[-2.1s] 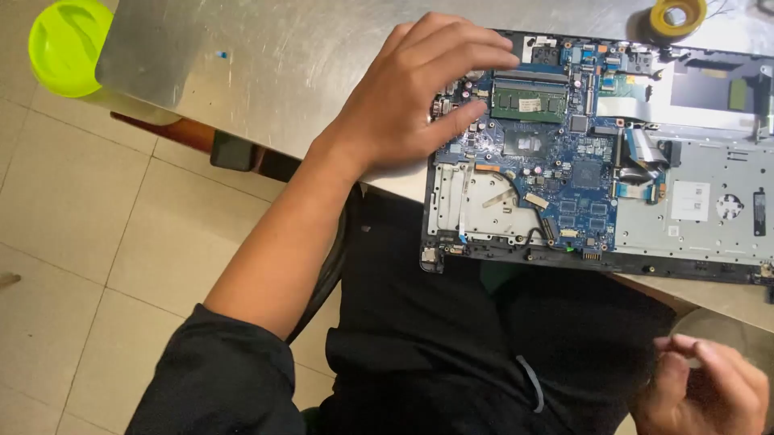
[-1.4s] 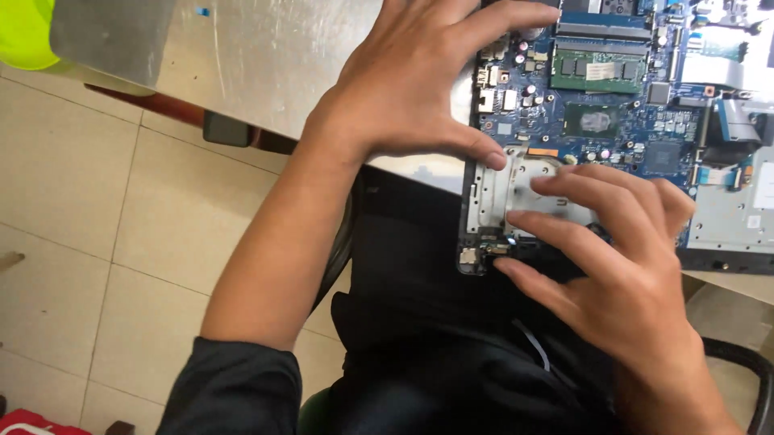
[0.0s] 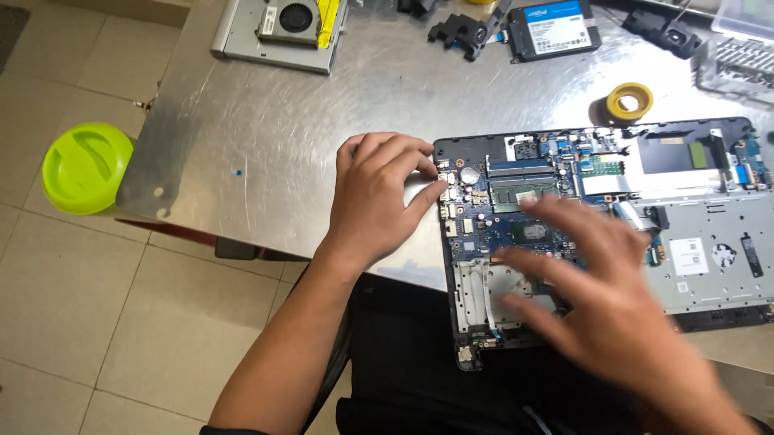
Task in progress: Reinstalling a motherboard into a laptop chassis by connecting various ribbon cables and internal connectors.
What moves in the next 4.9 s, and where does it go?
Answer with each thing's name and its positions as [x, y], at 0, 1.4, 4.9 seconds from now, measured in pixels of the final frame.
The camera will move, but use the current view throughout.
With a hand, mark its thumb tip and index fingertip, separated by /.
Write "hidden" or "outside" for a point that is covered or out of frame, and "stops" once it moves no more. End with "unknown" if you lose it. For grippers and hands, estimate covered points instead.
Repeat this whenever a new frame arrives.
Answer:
open laptop chassis with blue motherboard: [611, 236] [628, 233] [621, 230]
left hand: [447, 188]/[432, 179] [487, 139]/[483, 102] [443, 231]/[472, 141]
right hand: [503, 306]/[500, 257] [586, 207]/[586, 135] [603, 311]/[641, 281]

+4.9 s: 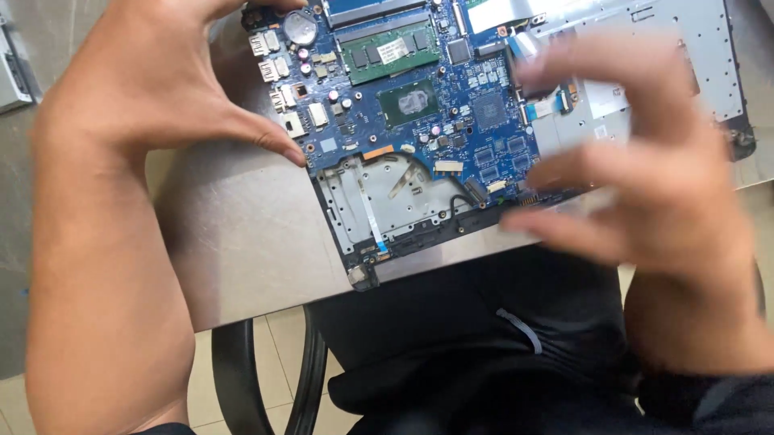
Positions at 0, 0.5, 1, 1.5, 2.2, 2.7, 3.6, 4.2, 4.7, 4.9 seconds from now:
open laptop chassis with blue motherboard: [514, 103] [502, 100] [490, 97] [491, 106] [488, 108] [488, 109] [489, 111] [491, 114] [494, 102] [496, 98]
black cable with white plug and green tag: [479, 203] [477, 215] [476, 227] [475, 238] [472, 209] [469, 207] [466, 204] [468, 203] stops
right hand: [499, 218]/[539, 169] [441, 245]/[442, 187] [455, 228]/[478, 216] [453, 233]/[463, 229] [473, 215]/[473, 201] [478, 203]/[474, 204] [468, 195]/[471, 200] [470, 203]/[480, 194] [488, 199]/[499, 175] [510, 173]/[525, 139]

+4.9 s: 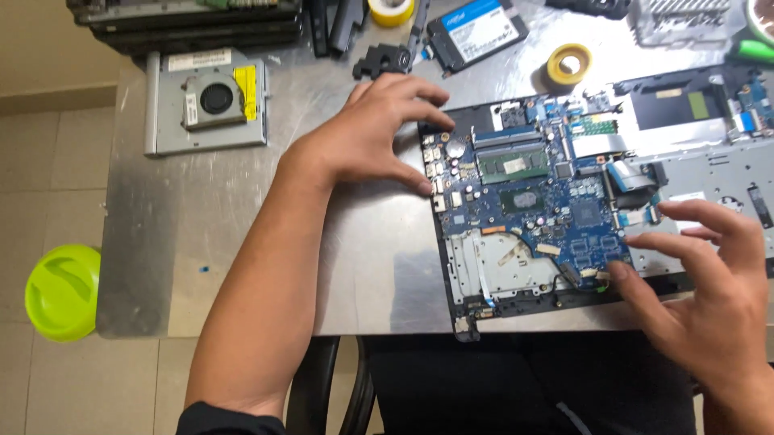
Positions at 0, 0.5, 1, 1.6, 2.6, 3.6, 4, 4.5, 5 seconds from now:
open laptop chassis with blue motherboard: [608, 199] [595, 198] [592, 191] [588, 193] [591, 187] stops
wide white ribbon cable with blue tab: [599, 145] [599, 145] [597, 136] [610, 125] [597, 134] [595, 137] stops
left hand: [427, 198]/[453, 132] [425, 211]/[461, 134] [426, 215]/[458, 135] [423, 219]/[459, 134] [432, 209]/[460, 137] [432, 200]/[460, 138] stops
right hand: [618, 263]/[634, 236] [612, 210]/[606, 138] [594, 154]/[596, 135] [600, 144]/[617, 123] [593, 152]/[580, 127] [584, 154]/[569, 134] [582, 154]/[576, 133] [584, 154]/[573, 138] [585, 154]/[571, 138]

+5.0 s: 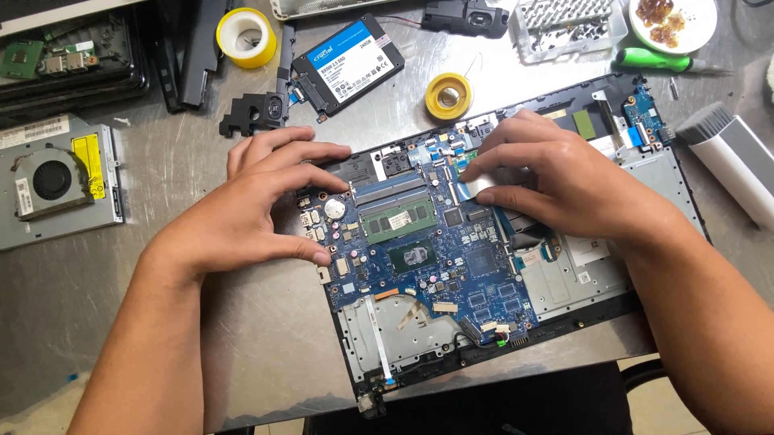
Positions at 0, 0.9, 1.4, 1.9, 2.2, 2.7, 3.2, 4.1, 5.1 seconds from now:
open laptop chassis with blue motherboard: [489, 233] [487, 248] [481, 264] [474, 264] [473, 263] [475, 260] [479, 260] [481, 257] [482, 248]
left hand: [329, 266]/[346, 199] [332, 257]/[348, 201] [325, 256]/[345, 204] [325, 258]/[345, 203] [325, 256]/[346, 202] [327, 254]/[346, 201] stops
right hand: [480, 200]/[465, 182] [487, 166]/[478, 142] [429, 155]/[450, 148] [420, 155]/[447, 153] [421, 152]/[448, 146] [431, 151]/[441, 148] [428, 148]/[429, 114] [433, 149]/[433, 108] [433, 138]/[424, 118]

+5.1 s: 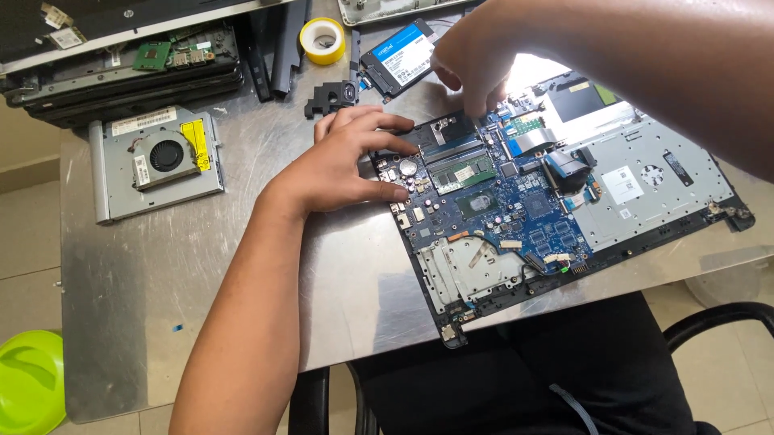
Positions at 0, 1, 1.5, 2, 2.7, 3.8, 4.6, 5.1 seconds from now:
left hand: [405, 202]/[417, 158] [393, 232]/[415, 159] [398, 234]/[412, 165] stops
right hand: [482, 112]/[471, 98] [492, 125]/[488, 116] [488, 124]/[491, 120] [488, 129]/[489, 124] [497, 111]/[486, 112] [496, 134]/[496, 127] [496, 125]/[491, 122] [510, 115]/[509, 101]

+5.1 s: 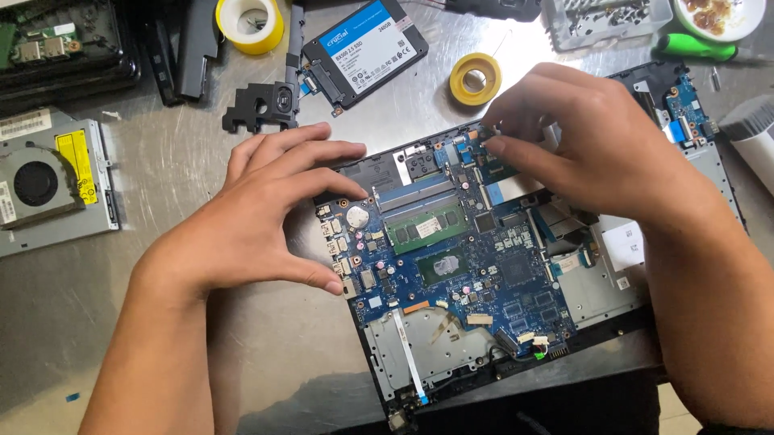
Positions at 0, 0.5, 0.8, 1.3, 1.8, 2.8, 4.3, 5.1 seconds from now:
open laptop chassis with blue motherboard: [525, 244] [529, 261] [535, 264] [518, 304] [512, 306] [497, 264] hidden [535, 267]
left hand: [342, 298]/[364, 207] [340, 294]/[363, 206] [351, 279]/[326, 241] [347, 301]/[330, 285] [329, 286]/[347, 218] [320, 212]/[348, 189] unknown
right hand: [494, 146]/[495, 127] [552, 192]/[539, 151] outside/[388, 401] [451, 404]/[370, 384] [442, 420]/[347, 380] [392, 307]/[352, 204] [512, 320]/[447, 223] [579, 341]/[540, 272]

